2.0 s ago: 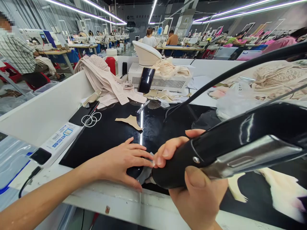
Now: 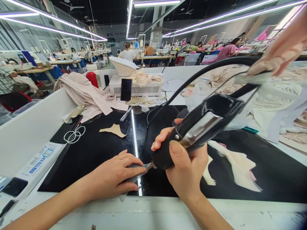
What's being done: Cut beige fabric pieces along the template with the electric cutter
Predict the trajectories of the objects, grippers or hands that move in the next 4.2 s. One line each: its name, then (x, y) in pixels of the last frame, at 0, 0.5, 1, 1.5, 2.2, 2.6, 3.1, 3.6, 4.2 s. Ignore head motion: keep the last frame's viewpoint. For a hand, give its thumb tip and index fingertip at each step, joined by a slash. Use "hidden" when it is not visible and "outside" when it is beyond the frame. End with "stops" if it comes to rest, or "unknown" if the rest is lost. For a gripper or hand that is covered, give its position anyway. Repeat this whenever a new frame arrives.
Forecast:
black electric cutter: (200, 128) (201, 127) (199, 127) (204, 128) (203, 124) (207, 112) (210, 117) stops
sheer beige fabric piece: (142, 169) (141, 172) (140, 172) (143, 171) (135, 175) (135, 175) (132, 162) (119, 136) (118, 129)
left hand: (138, 187)/(148, 171) (144, 183)/(152, 168) (144, 183)/(152, 168) (143, 180)/(153, 168) (134, 158)/(138, 153) (131, 162)/(127, 164) (130, 149)/(126, 152) (120, 130)/(118, 125) (117, 127)/(119, 125)
right hand: (167, 137)/(174, 129) (174, 135)/(181, 127) (170, 137)/(177, 128) (178, 133)/(186, 127) (179, 130)/(187, 126) (184, 153)/(194, 147) (136, 147)/(138, 153) (127, 129)/(126, 132) (123, 130)/(123, 134)

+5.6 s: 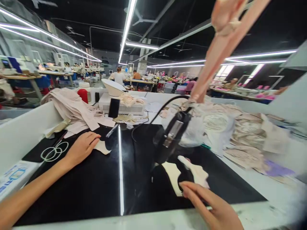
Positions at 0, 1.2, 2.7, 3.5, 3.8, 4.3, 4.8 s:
sheer beige fabric piece: (173, 176) (173, 178) (172, 202) (122, 193) (124, 187) stops
left hand: (100, 140)/(102, 138) (175, 213)/(174, 197) (156, 179)/(162, 190) (121, 175)/(120, 176) (116, 168)/(116, 164) (115, 170)/(114, 166) (115, 170)/(115, 166)
right hand: (188, 190)/(183, 187) (181, 190)/(174, 193) (199, 185)/(182, 194) (138, 191)/(130, 184) (174, 193)/(167, 188) (202, 186)/(200, 181) (209, 175)/(210, 180)

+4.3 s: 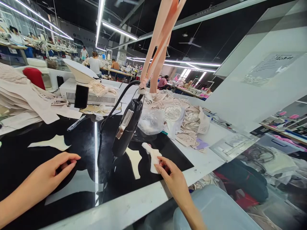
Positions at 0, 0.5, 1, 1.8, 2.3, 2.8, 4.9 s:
sheer whitish fabric piece: (154, 157) (157, 152) (164, 142) (104, 190) (82, 185) (73, 181) (68, 186)
left hand: (77, 163)/(78, 159) (77, 164)/(79, 160) (77, 164)/(80, 160) (97, 181)/(104, 172) (84, 183)/(77, 184) (70, 168)/(64, 174) (77, 180)/(76, 181)
right hand: (156, 163)/(156, 158) (161, 153)/(162, 157) (167, 140)/(166, 142) (111, 181)/(114, 186) (98, 169)/(102, 180) (92, 170)/(97, 181) (79, 190)/(78, 183)

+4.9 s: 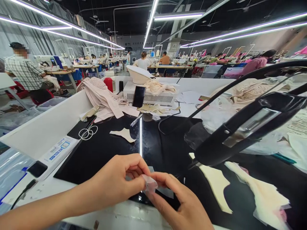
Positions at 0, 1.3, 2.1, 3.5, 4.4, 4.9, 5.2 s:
sheer beige fabric piece: (161, 185) (161, 185) (147, 173) (150, 169) (152, 173) (155, 181) (156, 183)
sheer whitish fabric piece: (150, 184) (147, 188) (148, 180) (151, 175) (154, 179) (160, 189) (161, 190)
left hand: (152, 180)/(149, 180) (152, 174)/(148, 186) (144, 171)/(140, 178) (145, 187)/(152, 187) (149, 186)/(152, 184) (159, 194)/(153, 186) (159, 196)/(153, 187)
right hand: (150, 189)/(148, 181) (155, 191)/(151, 196) (157, 180)/(151, 173) (156, 182)/(151, 175) (161, 192)/(154, 182) unknown

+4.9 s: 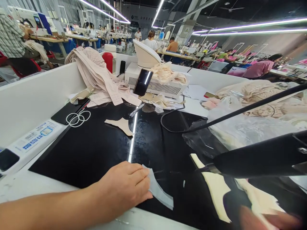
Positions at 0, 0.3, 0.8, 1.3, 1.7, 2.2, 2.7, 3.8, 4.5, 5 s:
black electric cutter: (266, 157) (266, 157) (255, 145) (241, 158) (240, 154) (246, 152) (239, 143) outside outside outside
sheer beige fabric piece: (154, 185) (155, 187) (156, 189) (155, 188) (155, 188) (155, 188) (155, 188) (155, 189) (166, 197) (167, 197)
sheer whitish fabric piece: (155, 188) (156, 189) (156, 191) (156, 190) (156, 190) (156, 191) (156, 190) (155, 191) (165, 197) (166, 197)
left hand: (154, 194)/(148, 183) (154, 195)/(147, 184) (152, 196)/(149, 183) (151, 196)/(150, 183) (151, 196)/(150, 183) (151, 196)/(149, 183) (151, 196)/(150, 182) (151, 198)/(150, 187) (162, 195)/(159, 195) (164, 192)/(158, 196)

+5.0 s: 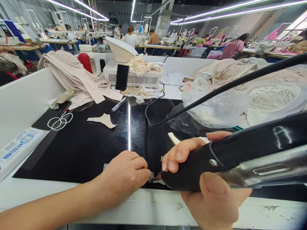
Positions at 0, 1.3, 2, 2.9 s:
black electric cutter: (240, 157) (239, 155) (237, 161) (152, 130)
sheer beige fabric piece: (150, 176) (124, 163) (124, 163) (128, 167)
sheer whitish fabric piece: (151, 177) (124, 163) (124, 163) (129, 168)
left hand: (148, 173)/(144, 178) (147, 181)/(146, 181) (145, 182)/(146, 182) (112, 170)/(112, 167)
right hand: (204, 167)/(211, 138) (205, 161)/(212, 135) (195, 167)/(207, 142) (123, 139)/(142, 115)

